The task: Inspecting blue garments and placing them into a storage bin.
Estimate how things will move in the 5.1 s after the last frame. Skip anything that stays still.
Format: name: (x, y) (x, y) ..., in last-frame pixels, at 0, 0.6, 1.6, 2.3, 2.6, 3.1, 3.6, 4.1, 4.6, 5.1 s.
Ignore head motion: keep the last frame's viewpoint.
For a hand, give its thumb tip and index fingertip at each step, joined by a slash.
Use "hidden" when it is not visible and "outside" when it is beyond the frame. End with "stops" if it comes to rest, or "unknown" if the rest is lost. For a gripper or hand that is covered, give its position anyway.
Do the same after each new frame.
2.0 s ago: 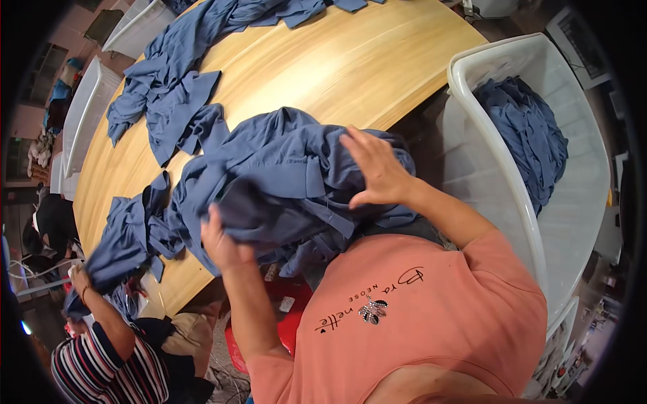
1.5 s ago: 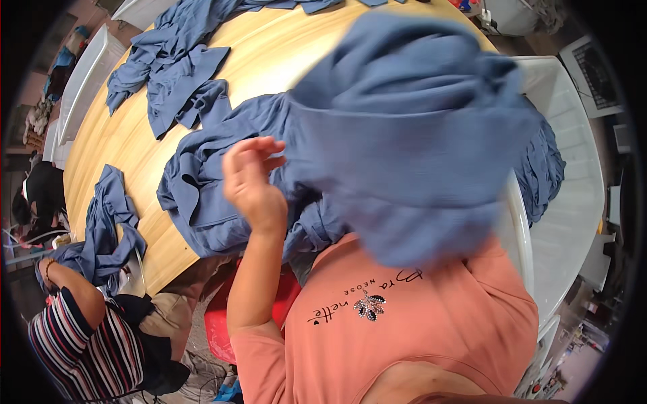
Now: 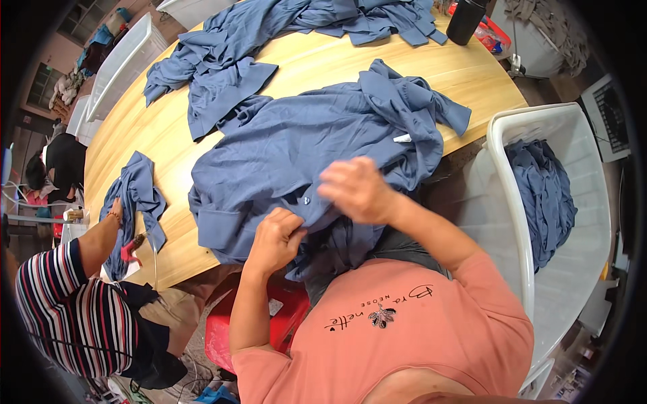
blue button-up garment: (329, 157) (325, 157) (323, 158) (322, 159) (321, 158) (322, 157) (319, 162) (314, 162) stops
left hand: (302, 231)/(297, 225) (294, 192)/(296, 187) (293, 204)/(294, 202) (297, 208)/(298, 204) (296, 205)/(297, 201) (294, 202)/(294, 199) (272, 212)/(274, 201) (272, 217)/(269, 217) (285, 218)/(285, 221) (283, 219)/(287, 217)
right hand: (344, 195)/(330, 189) (323, 211)/(317, 209) (313, 214)/(306, 211) (314, 204)/(304, 204) (308, 199)/(302, 196) (313, 201)/(313, 199) (310, 223)/(299, 222) (305, 216)/(299, 215) (296, 230)/(292, 230) (293, 221)/(290, 219)

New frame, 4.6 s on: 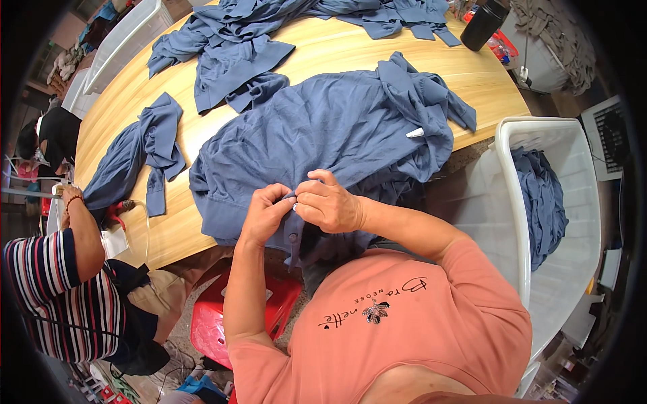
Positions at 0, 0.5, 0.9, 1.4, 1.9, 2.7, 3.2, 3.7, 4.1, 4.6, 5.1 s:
left hand: (294, 199)/(294, 201) (292, 200)/(296, 198) (292, 200)/(295, 193) (292, 199)/(294, 195) (274, 203)/(272, 195) (282, 211)/(280, 206) (291, 214)/(292, 210) (276, 211)/(277, 203) (272, 217)/(271, 212) (287, 217)/(289, 215) (285, 215)/(288, 211)
right hand: (306, 211)/(303, 210) (303, 202)/(301, 199) (303, 196)/(298, 188) (307, 198)/(307, 195) (309, 194)/(303, 186) (303, 217)/(296, 220) (309, 212)/(302, 212) (311, 213)/(302, 212) (308, 210)/(299, 209) (300, 224)/(298, 225) (299, 216)/(297, 217)

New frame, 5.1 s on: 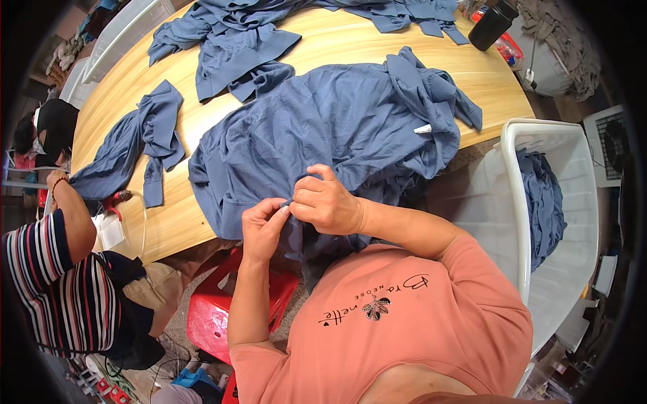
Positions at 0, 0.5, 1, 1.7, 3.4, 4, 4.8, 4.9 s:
blue button-up garment: (332, 141) (339, 140) (337, 139) (414, 154) (544, 201) stops
blue button-up garment: hidden hidden hidden (284, 146) (182, 114) (339, 133) (367, 103) (374, 116)
left hand: (287, 209)/(291, 205) (285, 214)/(286, 208) (281, 200)/(288, 193) (348, 182)/(336, 153) (209, 117)/(172, 59) (251, 170)/(245, 150) (189, 99)/(180, 96) (317, 163)/(305, 138)
right hand: (303, 210)/(300, 211) (301, 213)/(295, 207) (307, 203)/(311, 200) (371, 222)/(360, 210) (386, 208)/(386, 194) (410, 166)/(417, 157) (466, 139)/(466, 137) (458, 148)/(454, 140)

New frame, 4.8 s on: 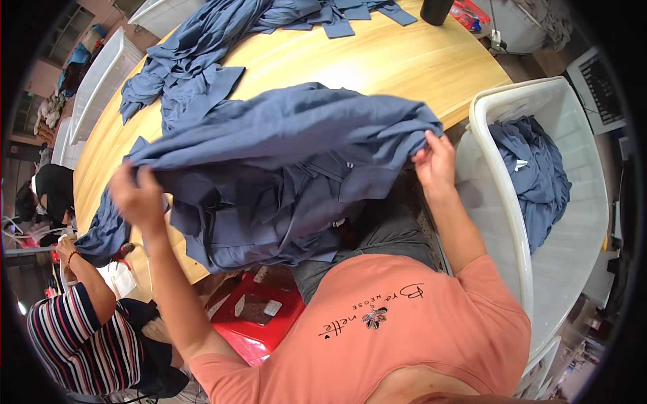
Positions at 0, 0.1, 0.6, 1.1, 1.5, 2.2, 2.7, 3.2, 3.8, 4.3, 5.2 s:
blue button-up garment: (298, 131) (305, 144) (298, 194) (320, 137) (335, 150) (477, 252) (371, 221) (329, 253) (340, 250) (324, 254) (351, 245)
left hand: (149, 169)/(141, 168) (268, 199)/(252, 179) (357, 273)/(355, 262) (206, 211)/(203, 209) (228, 206)/(228, 195) (386, 57)/(386, 30) (269, 276)/(258, 268) (275, 302)/(262, 299) (282, 283)/(283, 290) (263, 293)/(261, 296) (308, 299)/(308, 299)
right hand: (427, 132)/(425, 129) (413, 147)/(407, 139) (332, 198)/(325, 145) (442, 103)/(429, 93) (373, 201)/(373, 204) (389, 169)/(378, 139) (416, 227)/(416, 207) (388, 222)/(373, 200) (398, 212)/(411, 210) (356, 254)/(351, 243) (417, 239)/(428, 227)

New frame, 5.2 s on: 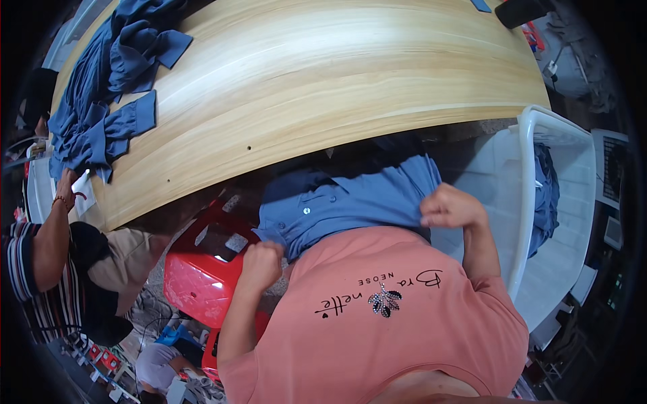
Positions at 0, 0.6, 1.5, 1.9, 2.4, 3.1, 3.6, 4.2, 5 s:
blue button-up garment: (349, 207) (360, 196) (347, 204) (352, 204) (350, 198) (347, 204) (346, 202) (344, 201) (345, 210)
left hand: (278, 254)/(277, 254) (327, 205)/(338, 176) (329, 206)/(320, 194) (334, 206)/(334, 207) (317, 190)/(318, 185) (328, 194)/(329, 189) (332, 200)/(335, 199) (335, 199)/(336, 194) (326, 197)/(326, 193)
right hand: (423, 222)/(437, 213) (396, 140)/(403, 125) (350, 198)/(355, 195) (344, 203)/(335, 193) (339, 208)/(332, 204) (344, 206)/(338, 201) (345, 206)/(339, 202) (345, 204)/(342, 200) (335, 202)/(334, 194)

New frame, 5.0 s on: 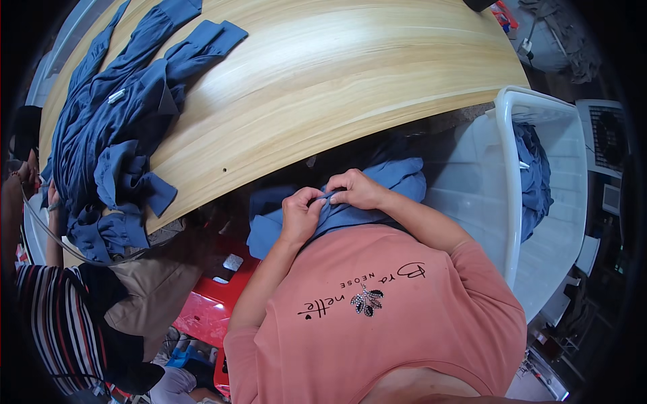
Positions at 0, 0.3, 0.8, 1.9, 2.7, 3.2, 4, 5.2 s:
blue button-up garment: (342, 210) (342, 210) (334, 201) (337, 206) (345, 191) (344, 187) (341, 197) (340, 202)
left hand: (322, 200)/(322, 196) (317, 194)/(317, 193) (308, 191)/(305, 188) (296, 195)/(293, 193) (301, 208)/(299, 205) (302, 208)/(306, 204) (305, 210)/(305, 206) (292, 197)/(294, 194)
right hand: (331, 203)/(329, 196) (327, 196)/(330, 190) (335, 180)/(337, 173) (329, 202)/(321, 198) (319, 218)/(311, 212) (320, 219)/(312, 212) (318, 204)/(310, 200) (315, 202)/(304, 195)

